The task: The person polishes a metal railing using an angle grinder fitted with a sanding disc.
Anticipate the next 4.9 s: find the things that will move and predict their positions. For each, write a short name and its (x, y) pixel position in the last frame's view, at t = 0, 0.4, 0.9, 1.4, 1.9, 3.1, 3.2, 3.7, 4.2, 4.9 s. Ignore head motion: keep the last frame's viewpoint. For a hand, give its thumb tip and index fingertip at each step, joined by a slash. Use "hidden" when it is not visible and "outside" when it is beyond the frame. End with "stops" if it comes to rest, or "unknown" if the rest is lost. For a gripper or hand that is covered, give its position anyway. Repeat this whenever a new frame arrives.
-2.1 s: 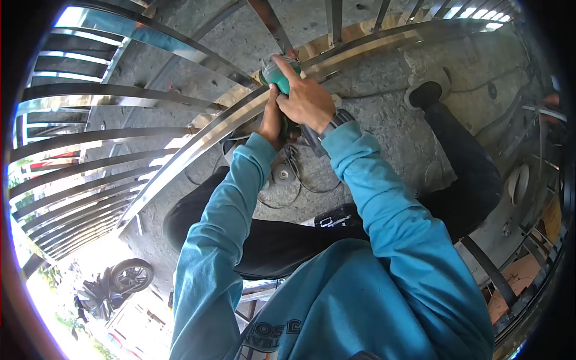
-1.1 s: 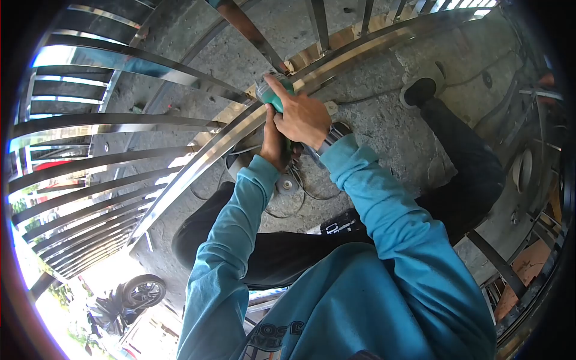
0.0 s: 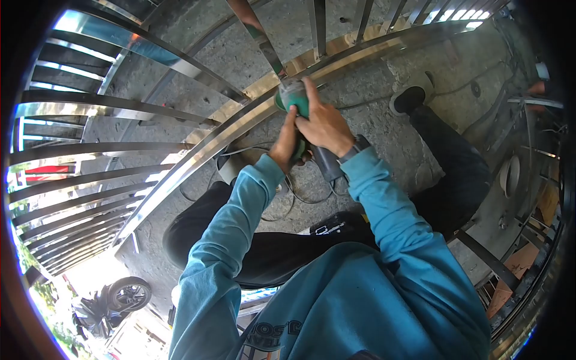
green angle grinder: (301, 112) (329, 107) (335, 116) (344, 150) (348, 164) (331, 177) (330, 181) (290, 205) (221, 177) (300, 191)
green-backed sanding disc: (280, 100) (303, 81) (307, 101) (320, 131) (330, 145) (311, 145) (307, 142) (242, 173) (160, 161) (286, 150)
metal lock nut: hidden hidden hidden hidden hidden (311, 145) (307, 142) (240, 173) (159, 162) (286, 150)
left hand: (290, 105)/(313, 135) (329, 111)/(312, 103) (343, 130)/(323, 121) (358, 208)/(332, 152) (349, 209)/(353, 177) (301, 185)/(292, 173) (315, 185)/(308, 172) (280, 185)/(285, 176) (206, 161)/(204, 153) (302, 183)/(292, 178)
right hand: (300, 119)/(310, 80) (319, 105)/(341, 67) (327, 116)/(338, 77) (344, 141)/(348, 131) (358, 153)/(349, 164) (336, 173)/(321, 182) (336, 174)/(319, 182) (313, 187)/(301, 189) (293, 179)/(297, 178) (277, 179)/(275, 171)

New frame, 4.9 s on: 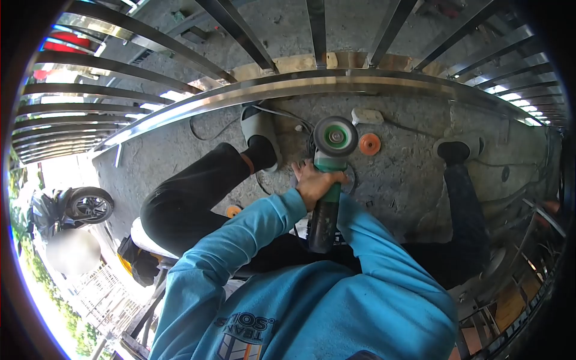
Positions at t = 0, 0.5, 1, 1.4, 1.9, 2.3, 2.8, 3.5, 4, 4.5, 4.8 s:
green angle grinder: (328, 184) (331, 183) (335, 194) (330, 186) (342, 197) (332, 181) (340, 167) (339, 169) (319, 182) stops
green-backed sanding disc: (336, 137) (340, 135) (353, 154) (345, 151) (374, 168) (367, 179) (373, 162) (374, 164) (361, 166) (355, 158) (359, 160)
grey polishing disc: hidden (396, 133) (369, 152) (367, 171) (404, 187) stops
metal lock nut: (336, 137) (340, 135) (343, 144) (345, 151) hidden hidden hidden hidden hidden (357, 159) (366, 163)
left hand: (337, 178)/(326, 168) (347, 177)/(337, 165) (352, 199)/(335, 174) (345, 189)/(328, 169) (358, 205)/(348, 160) (340, 195)/(344, 154) (346, 184)/(341, 141) (345, 186)/(340, 143) (338, 186)/(337, 148) stops
right hand: (305, 159)/(306, 150) (390, 146)/(398, 126) (374, 176)/(367, 149) (374, 186)/(379, 156) (370, 181)/(373, 151) (360, 175)/(378, 149) (364, 163)/(376, 145) (355, 173)/(375, 149) (343, 198)/(350, 174) (356, 196)/(360, 175) (368, 176)/(373, 165)

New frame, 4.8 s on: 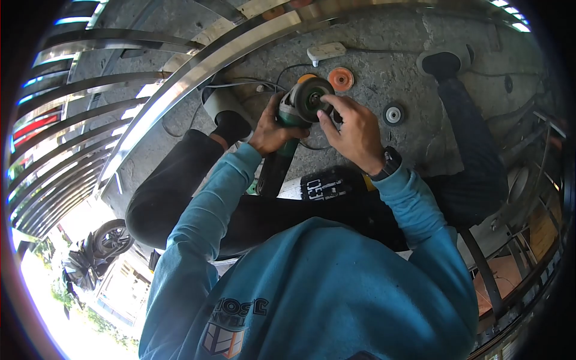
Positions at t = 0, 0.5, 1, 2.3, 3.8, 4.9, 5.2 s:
green angle grinder: (284, 135) (287, 135) (294, 137) (293, 142) (288, 148) stops
green-backed sanding disc: (314, 99) (317, 100) (379, 77) (351, 97) stops
grey polishing disc: (393, 114) (393, 114) (393, 114) (333, 91) (315, 110) stops
metal lock nut: (316, 100) hidden hidden hidden (334, 109) (318, 113) (317, 113)
left hand: (306, 135)/(288, 95) (308, 136)/(294, 94) (311, 137)/(296, 97) (311, 140)/(297, 100) (307, 146)/(301, 100) stops
right hand: (323, 113)/(326, 99) (309, 126)/(316, 98) (389, 64)/(376, 61) (332, 103)/(341, 89) (332, 112)/(319, 92) (325, 115)/(326, 106) (326, 111)/(330, 104)

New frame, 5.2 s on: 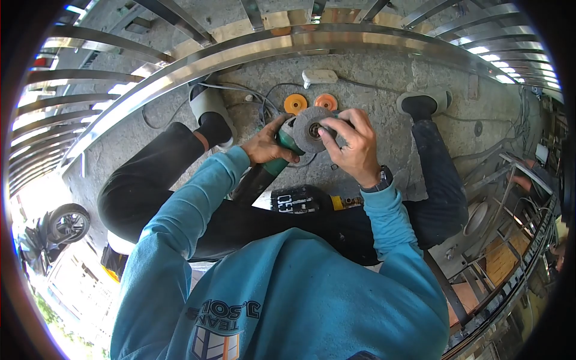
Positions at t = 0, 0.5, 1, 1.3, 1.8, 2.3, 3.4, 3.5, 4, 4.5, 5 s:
green angle grinder: (275, 162) (274, 162) (275, 162) (275, 161) (275, 161) (286, 156) (348, 129) (365, 125) (362, 130) (361, 118) (307, 61)
grey polishing disc: (314, 130) (314, 130) (314, 129) (315, 131) (314, 132) (319, 133) (380, 64) (393, 51) (369, 66) (337, 66) (266, 59)
metal lock nut: (316, 130) (316, 131) (315, 129) (316, 131) (316, 133) hidden (382, 62) (395, 48) (367, 63) hidden hidden
left hand: (296, 160)/(293, 117) (297, 161)/(294, 116) (297, 161)/(292, 115) (296, 161)/(293, 116) (295, 159)/(290, 116) (306, 163)/(299, 117) (332, 208)/(319, 115) (330, 209)/(336, 135) (327, 197)/(337, 148) (347, 178)/(334, 132) (288, 81)/(320, 59)
right hand: (324, 130)/(329, 125) (317, 135)/(322, 129) (330, 145)/(320, 130) (338, 134)/(339, 108) (321, 151)/(328, 101) (306, 152)/(320, 104) (377, 117)/(341, 101) (396, 113)/(361, 100) (381, 110)/(361, 104) (348, 104)/(373, 81) (293, 75)/(287, 20)

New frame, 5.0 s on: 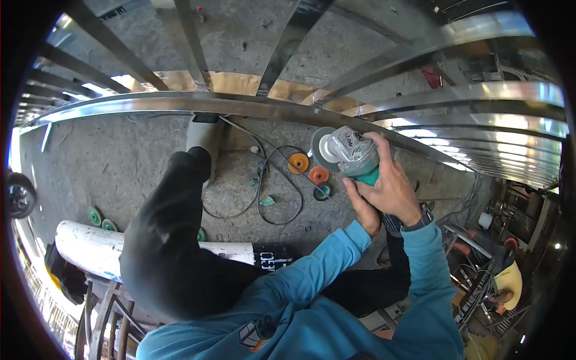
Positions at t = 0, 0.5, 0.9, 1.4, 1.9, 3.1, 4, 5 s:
green angle grinder: (363, 171) (340, 147) (330, 137) (327, 135) (332, 138) (329, 137) (338, 142) (336, 141)
grey polishing disc: (325, 148) (294, 123) (287, 115) (286, 112) (289, 116) (288, 113) (293, 119) (292, 117)
left hand: (339, 179)/(360, 161) (315, 152)/(336, 132) (303, 139)/(329, 125) (303, 133)/(331, 124) (307, 139)/(330, 127) (308, 133)/(334, 124) (315, 141)/(343, 132) (311, 137)/(343, 127)
right hand: (354, 183)/(369, 133) (331, 152)/(339, 100) (320, 144)/(327, 95) (319, 139)/(328, 93) (326, 147)/(333, 94) (322, 143)/(335, 95) (328, 147)/(339, 97) (329, 145)/(339, 97)

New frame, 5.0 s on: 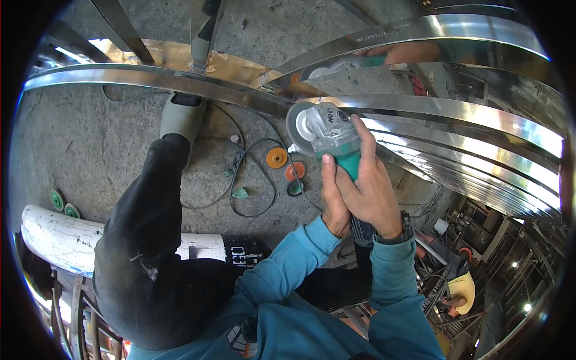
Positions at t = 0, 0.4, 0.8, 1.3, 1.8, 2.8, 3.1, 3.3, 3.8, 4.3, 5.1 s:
green angle grinder: (346, 162) (337, 148) (345, 163) (341, 151) (350, 165) (337, 162) (341, 162) (338, 157) (335, 158) (339, 156) (342, 166)
grey polishing disc: (302, 126) (295, 111) (300, 129) (296, 115) (306, 132) (291, 130) (296, 129) (293, 122) (287, 128) (293, 123) (299, 135)
left hand: (322, 154)/(349, 145) (315, 135)/(338, 131) (320, 156)/(346, 147) (318, 140)/(343, 135) (325, 158)/(352, 151) (313, 158)/(336, 142) (319, 157)/(346, 146) (315, 148)/(338, 137) (310, 157)/(334, 140) (314, 150)/(340, 141) (316, 161)/(344, 148)
right hand: (340, 167)/(360, 118) (328, 151)/(353, 107) (336, 169)/(355, 119) (331, 153)/(354, 110) (342, 171)/(362, 124) (330, 168)/(348, 117) (334, 168)/(354, 119) (330, 162)/(351, 114) (327, 167)/(344, 115) (331, 162)/(350, 115) (333, 173)/(351, 124)

